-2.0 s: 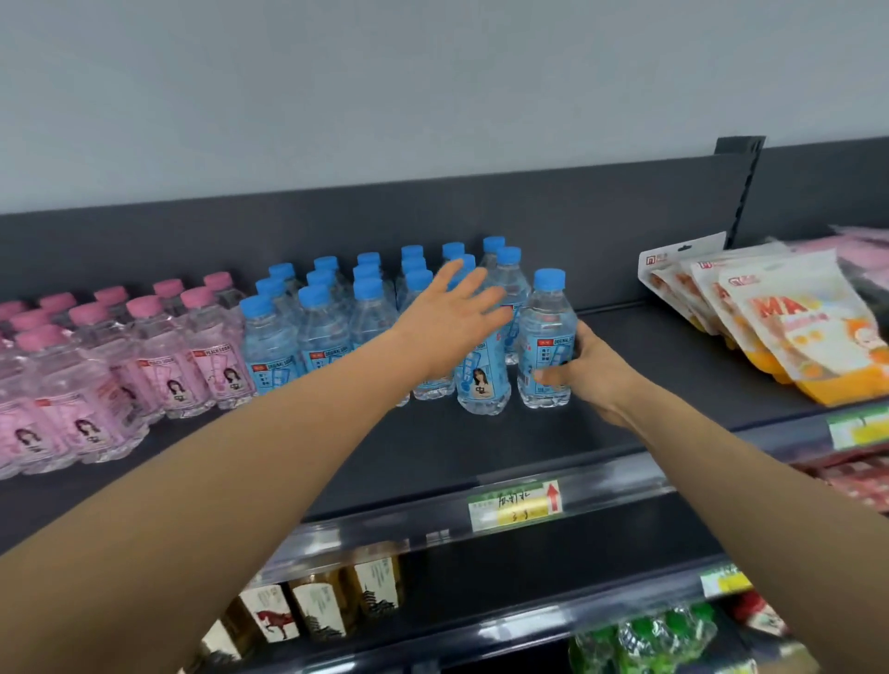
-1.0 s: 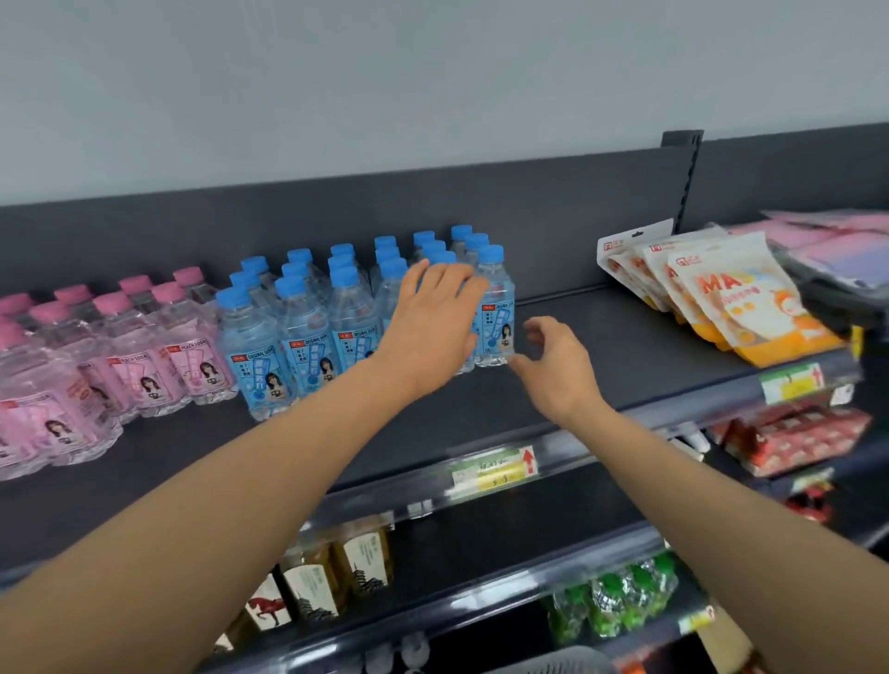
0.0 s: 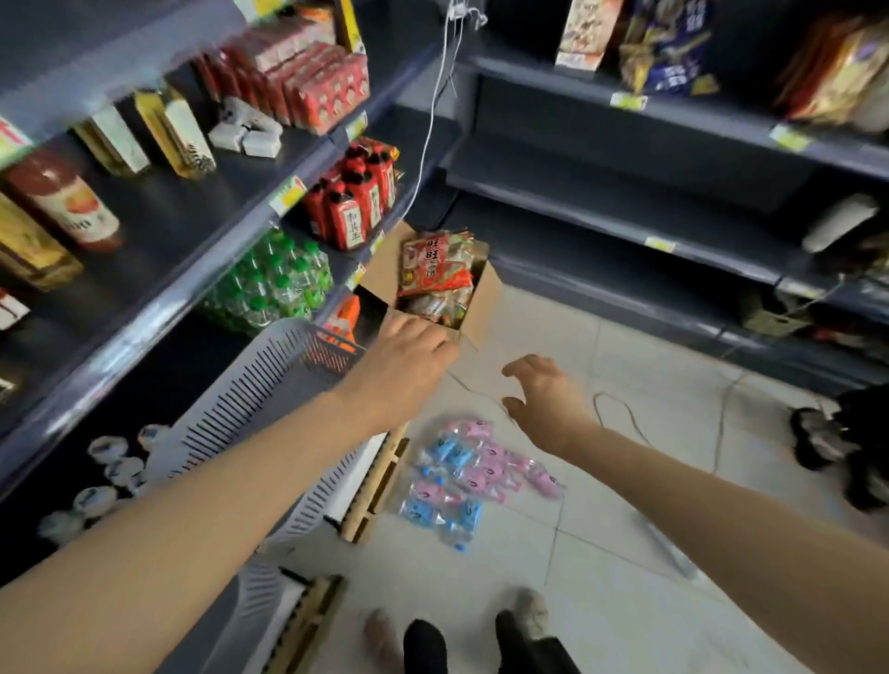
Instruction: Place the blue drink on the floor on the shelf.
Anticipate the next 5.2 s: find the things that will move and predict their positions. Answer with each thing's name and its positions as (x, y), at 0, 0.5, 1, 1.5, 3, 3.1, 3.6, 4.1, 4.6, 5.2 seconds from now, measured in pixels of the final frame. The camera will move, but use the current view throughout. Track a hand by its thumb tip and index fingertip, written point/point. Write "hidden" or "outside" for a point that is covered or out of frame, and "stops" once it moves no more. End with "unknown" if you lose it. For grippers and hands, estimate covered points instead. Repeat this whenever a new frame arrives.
blue-label water bottle: (421, 513) (421, 513) (421, 513) (421, 513) (376, 189) (344, 147) outside hidden outside outside
blue-label water bottle: (468, 520) (468, 520) (468, 520) (468, 520) (506, 171) (504, 120) (140, 26) outside outside outside
left hand: (420, 383)/(444, 362) (486, 436)/(485, 415) (431, 507)/(435, 496) (433, 515)/(429, 514) (391, 190)/(352, 167) (364, 136)/(307, 106) outside unknown
right hand: (504, 391)/(501, 362) (537, 448)/(529, 434) (491, 511)/(479, 499) (477, 525)/(456, 509) (475, 187)/(456, 167) (475, 127)/(447, 121) outside/(51, 22) outside outside outside

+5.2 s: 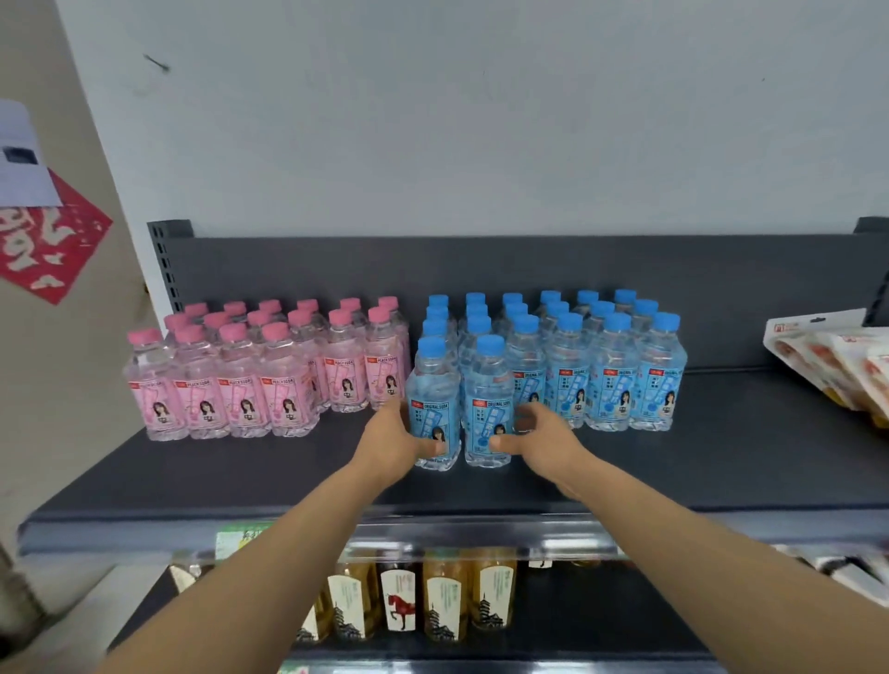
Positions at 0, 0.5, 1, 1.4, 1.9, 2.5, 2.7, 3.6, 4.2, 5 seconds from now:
blue-label water bottle: (433, 406) (438, 398) (434, 383) stops
blue-label water bottle: (489, 403) (482, 396) (504, 422) stops
left hand: (447, 449)/(423, 412) (452, 443)/(418, 415) (553, 573)/(557, 550) outside unknown
right hand: (488, 435)/(512, 406) (495, 432)/(505, 413) (595, 587)/(613, 557) outside unknown

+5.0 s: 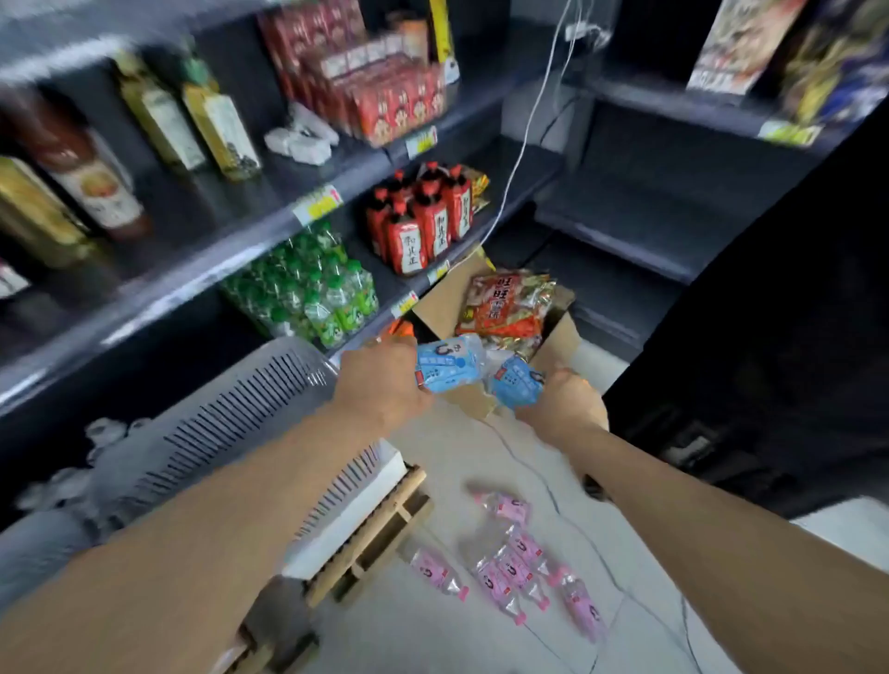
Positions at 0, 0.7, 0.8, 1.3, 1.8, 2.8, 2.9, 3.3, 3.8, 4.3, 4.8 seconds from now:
blue-label water bottle: (444, 364) outside outside hidden outside outside outside outside outside outside hidden
blue-label water bottle: (515, 382) outside outside outside outside outside outside outside outside outside hidden
left hand: (428, 382)/(412, 352) outside outside unknown
right hand: (516, 407)/(544, 383) outside/(76, 11) outside outside outside outside outside outside outside (19, 135)/(34, 83) (391, 320)/(406, 285)

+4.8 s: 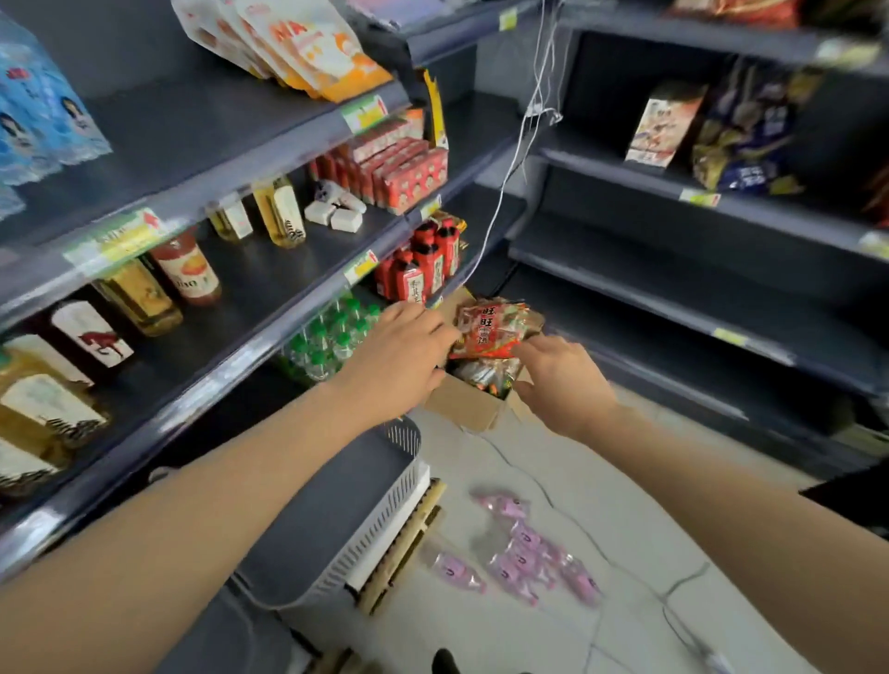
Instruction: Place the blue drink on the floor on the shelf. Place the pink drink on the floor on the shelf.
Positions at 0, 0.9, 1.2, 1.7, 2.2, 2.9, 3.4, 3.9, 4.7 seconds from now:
pink-label water bottle: (457, 571) (457, 571) (457, 571) (457, 571) (475, 570) (507, 454) (446, 319) outside hidden
pink-label water bottle: (511, 577) (511, 577) (511, 577) (511, 577) (509, 568) (540, 461) (527, 322) (160, 271) outside
left hand: (437, 376)/(446, 341) (487, 522)/(490, 505) (471, 555)/(475, 541) (461, 577)/(469, 567) (471, 578)/(472, 561) (518, 452)/(499, 437) (463, 306)/(450, 282) outside unknown
right hand: (511, 371)/(509, 346) (547, 540)/(546, 529) (524, 570)/(528, 558) (522, 599)/(530, 588) (527, 589)/(531, 581) (546, 457)/(550, 449) (535, 278)/(533, 266) (90, 129)/(58, 95) unknown

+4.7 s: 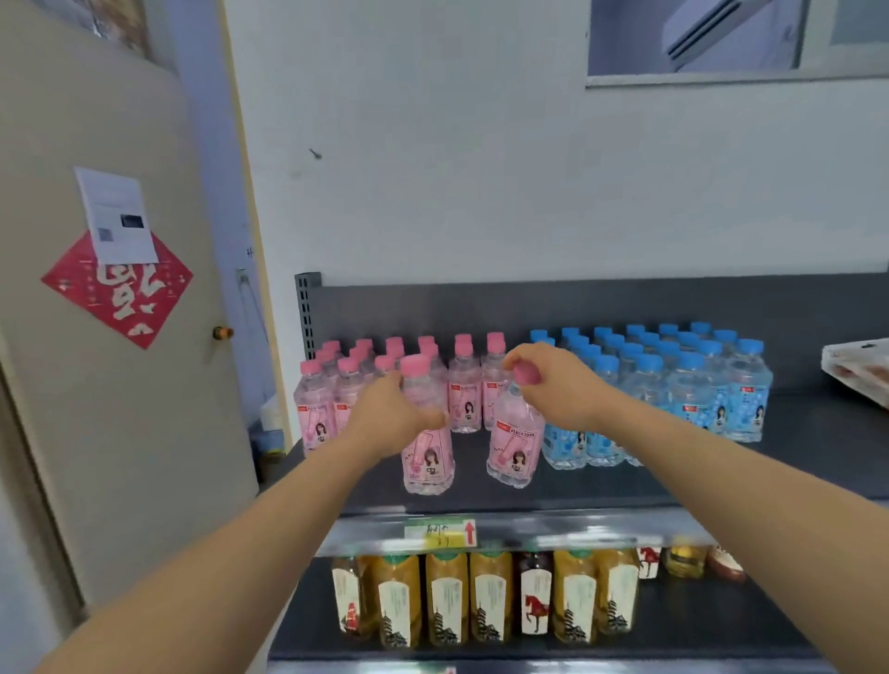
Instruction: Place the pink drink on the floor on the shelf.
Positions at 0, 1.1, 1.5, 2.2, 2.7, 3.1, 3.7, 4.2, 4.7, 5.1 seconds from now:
pink-label water bottle: (425, 428) (461, 415) (459, 403) stops
pink-label water bottle: (517, 431) (500, 413) (495, 401) stops
left hand: (449, 412)/(402, 368) (462, 441)/(451, 441) (456, 426)/(438, 436) (558, 492)/(559, 480) outside unknown
right hand: (533, 378)/(503, 366) (501, 438)/(515, 420) (509, 424)/(513, 419) (591, 506)/(596, 494) outside unknown

